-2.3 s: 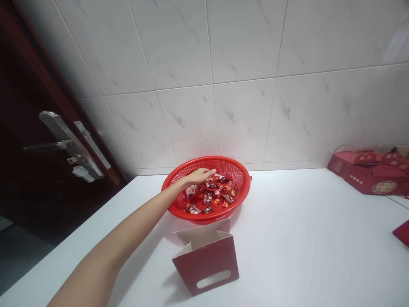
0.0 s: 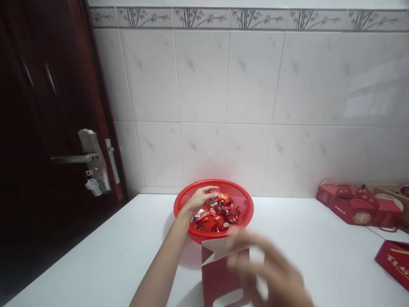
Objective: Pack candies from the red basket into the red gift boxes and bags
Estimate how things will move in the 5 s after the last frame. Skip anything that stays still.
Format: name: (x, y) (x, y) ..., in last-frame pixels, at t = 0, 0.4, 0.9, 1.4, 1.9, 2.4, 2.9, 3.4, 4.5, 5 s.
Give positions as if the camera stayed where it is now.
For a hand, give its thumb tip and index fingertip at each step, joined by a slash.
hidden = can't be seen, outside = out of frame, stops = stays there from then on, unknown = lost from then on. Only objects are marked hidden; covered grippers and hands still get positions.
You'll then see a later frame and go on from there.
bunch of red-wrapped candies: (216, 195) (212, 193) (219, 190) (218, 194) (230, 187) (231, 187) (226, 190) stops
left hand: (222, 195)/(220, 189) (215, 184)/(212, 192) (207, 190)/(212, 180) (222, 204)/(220, 179) (204, 237)/(206, 232) (206, 233)/(205, 229) (216, 190)/(207, 194) (214, 186)/(209, 192) (218, 192)/(216, 188) (215, 191)/(214, 184)

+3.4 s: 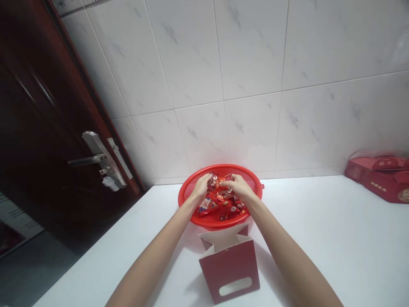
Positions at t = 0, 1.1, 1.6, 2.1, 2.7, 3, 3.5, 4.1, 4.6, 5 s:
bunch of red-wrapped candies: (227, 179) (228, 178) (228, 178) (234, 174) stops
left hand: (216, 173)/(212, 180) (221, 179)/(219, 175) (217, 178)/(216, 171) unknown
right hand: (219, 184)/(223, 180) (220, 178)/(226, 178) (222, 175)/(226, 178) (229, 171)/(230, 172) (230, 169)/(231, 170) (231, 169)/(233, 169) (231, 168)/(234, 170) (229, 169)/(232, 169) (233, 167)/(237, 169) (234, 167)/(237, 169)

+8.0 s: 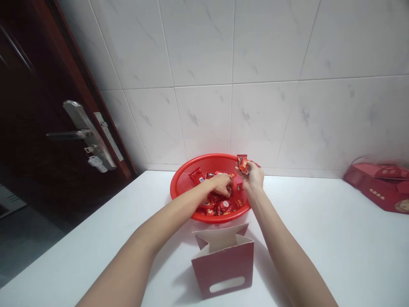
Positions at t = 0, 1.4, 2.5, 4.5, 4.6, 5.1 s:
left hand: (229, 195)/(231, 190) (219, 172)/(226, 171) (229, 167)/(226, 172) (222, 164)/(221, 164) (222, 165)/(221, 165) (227, 162)/(230, 161)
right hand: (246, 161)/(249, 163) (243, 161)/(246, 161) (233, 164)/(241, 160) (233, 160)/(242, 160) stops

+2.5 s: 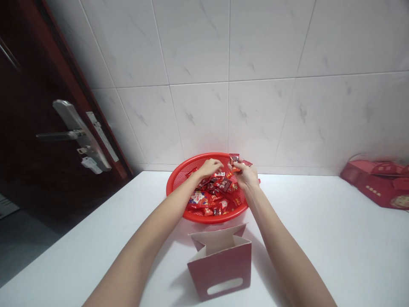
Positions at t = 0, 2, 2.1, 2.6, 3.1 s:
left hand: (226, 166)/(224, 172) (220, 163)/(219, 163) (220, 164)/(219, 164) (225, 161)/(228, 160) (230, 160)/(230, 160)

